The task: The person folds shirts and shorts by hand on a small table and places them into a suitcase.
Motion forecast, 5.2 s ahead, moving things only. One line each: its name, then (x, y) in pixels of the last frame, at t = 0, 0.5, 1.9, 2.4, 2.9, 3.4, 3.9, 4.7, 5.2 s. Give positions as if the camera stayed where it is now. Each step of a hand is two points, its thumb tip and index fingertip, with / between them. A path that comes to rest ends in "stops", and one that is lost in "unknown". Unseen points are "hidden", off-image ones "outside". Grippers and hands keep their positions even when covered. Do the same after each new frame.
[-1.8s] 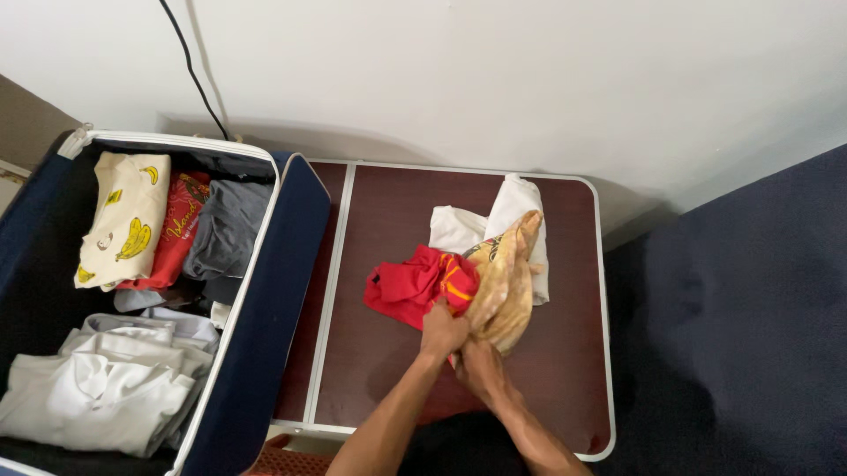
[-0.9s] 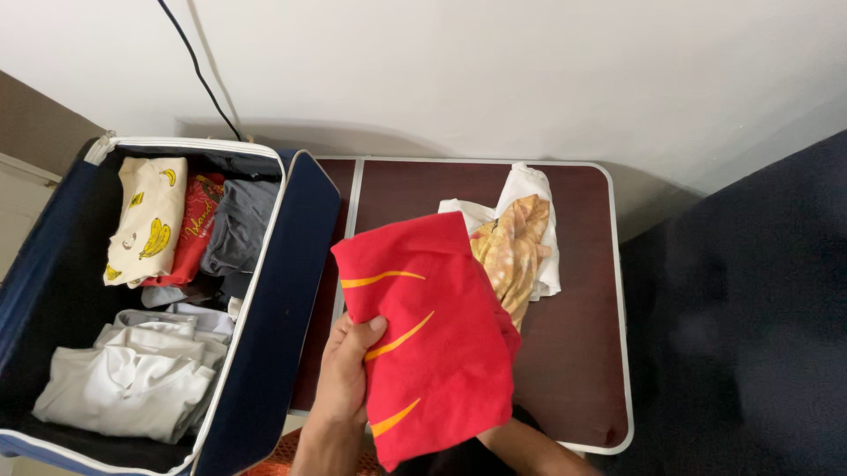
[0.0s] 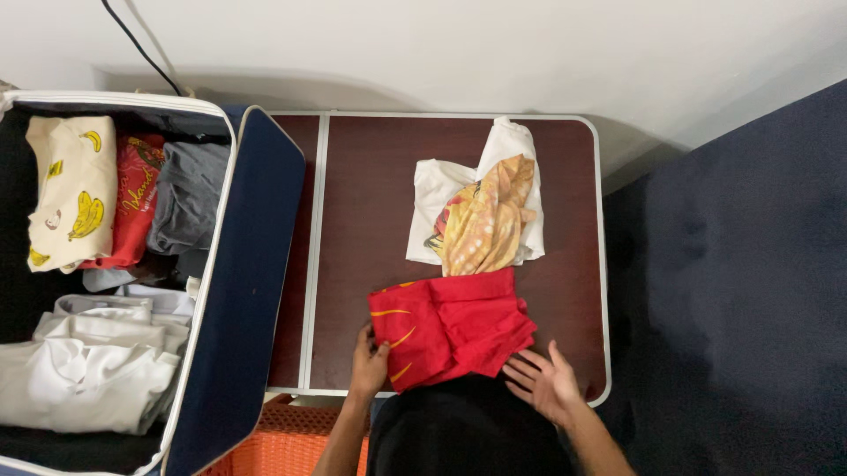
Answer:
red shirt with yellow stripes: (450, 327) (447, 320) (443, 324) (448, 325) (451, 325) (453, 325) (454, 331) (432, 324) (417, 324)
left hand: (387, 339)/(376, 319) (433, 380)/(450, 345) (430, 386)/(436, 373) (433, 386)/(442, 370) (428, 384)/(437, 362) (429, 378)/(430, 368) (417, 362)/(388, 326) (400, 345)/(390, 335) (387, 331)/(363, 324)
right hand: (552, 342)/(520, 349) (523, 342)/(502, 331) (477, 308)/(494, 291) (474, 316)/(486, 288) (499, 358)/(495, 309) (460, 356)/(456, 312) (527, 339)/(556, 316) (444, 355)/(437, 329) (415, 410)/(399, 383)

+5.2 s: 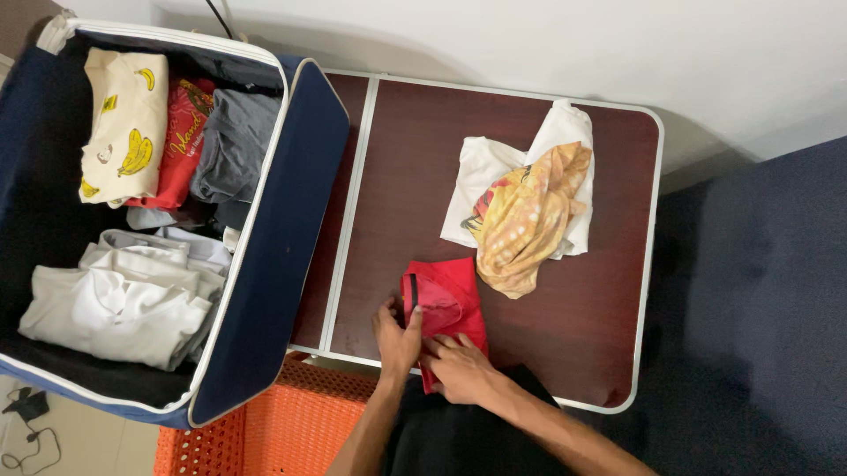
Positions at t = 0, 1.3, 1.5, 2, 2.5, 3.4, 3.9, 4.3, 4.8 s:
red shirt with yellow stripes: (446, 307) (452, 324) (444, 319) (332, 259) (234, 145) (241, 136) stops
yellow tie-dye shirt: (529, 218) (529, 218) (529, 218) (529, 218) (529, 218) (524, 215) (517, 235) (516, 232) (478, 268)
left hand: (416, 309)/(392, 298) (444, 344)/(440, 324) (421, 339)/(418, 311) (265, 292)/(264, 259) (190, 174)/(190, 157) (284, 217)/(265, 176) (530, 265)/(503, 211) (494, 271)/(498, 246) (430, 280)/(435, 283)
right hand: (434, 390)/(421, 361) (457, 300)/(466, 282) (473, 280)/(455, 279) (357, 224)/(346, 210) (214, 106)/(238, 99) (492, 255)/(502, 254) (478, 330)/(483, 318) (570, 226)/(598, 215) (436, 363)/(430, 353)

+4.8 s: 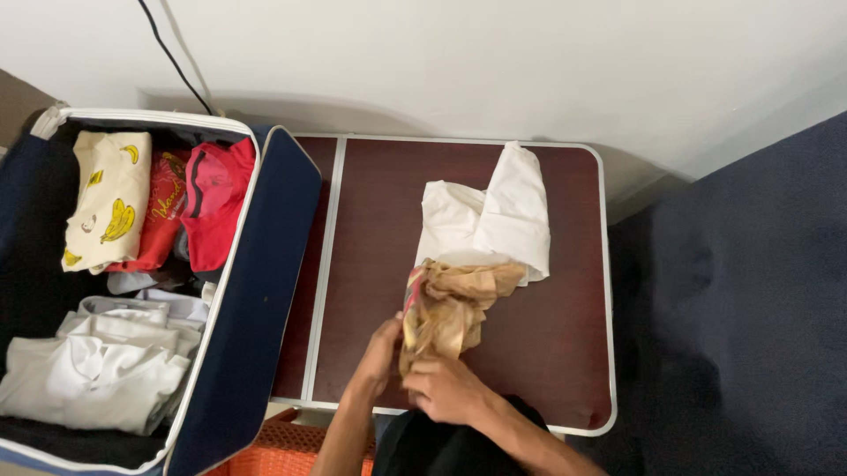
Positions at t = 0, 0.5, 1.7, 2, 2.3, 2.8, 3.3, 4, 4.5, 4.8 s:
yellow tie-dye shirt: (450, 301) (453, 299) (406, 244) (424, 222) (452, 347) (473, 258) (483, 261) (496, 263) stops
left hand: (406, 318)/(413, 321) (435, 359)/(421, 326) (319, 242)/(323, 230) (298, 260)/(308, 230) (266, 411)/(279, 368) (434, 142)/(429, 104) (409, 301)/(378, 280) (469, 343)/(483, 325) (449, 355)/(459, 340) (448, 358)/(459, 341)
right hand: (415, 398)/(408, 389) (468, 307)/(455, 282) (443, 189)/(435, 178) (510, 169)/(500, 173) (582, 288)/(584, 268) (548, 152)/(553, 146) (502, 246)/(506, 231) (518, 288)/(518, 281) (491, 239)/(483, 221) (492, 210)/(490, 203)

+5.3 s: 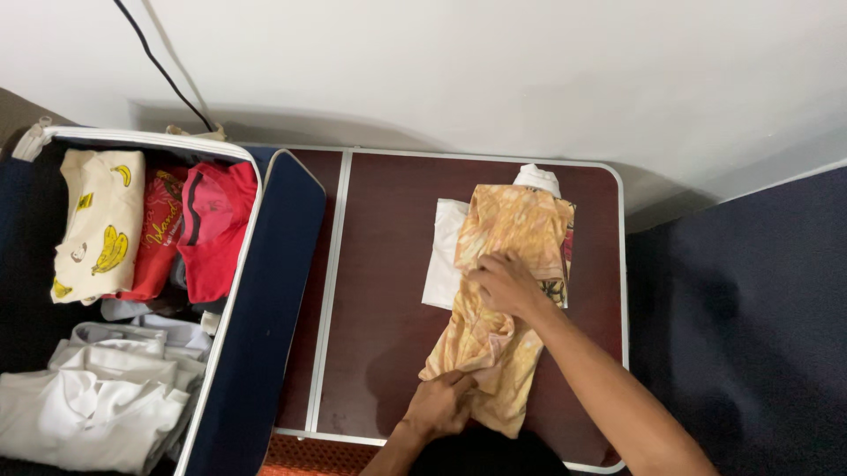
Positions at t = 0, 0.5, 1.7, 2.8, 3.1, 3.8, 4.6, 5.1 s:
yellow tie-dye shirt: (503, 301) (502, 293) (505, 335) (496, 338) (494, 358) (493, 359) (257, 322) (207, 233)
left hand: (465, 405)/(473, 387) (462, 226)/(456, 204) (445, 345)/(451, 343) (468, 340)/(474, 322) (447, 352)/(457, 348) (472, 353)/(472, 340) (210, 376)/(221, 328) (215, 279)/(231, 275)
right hand: (484, 287)/(474, 279) (551, 215)/(582, 190) (541, 404)/(532, 388) (513, 366)/(511, 354) (531, 391)/(520, 375) (511, 366)/(505, 359) (316, 297)/(291, 258) (213, 182)/(223, 184)

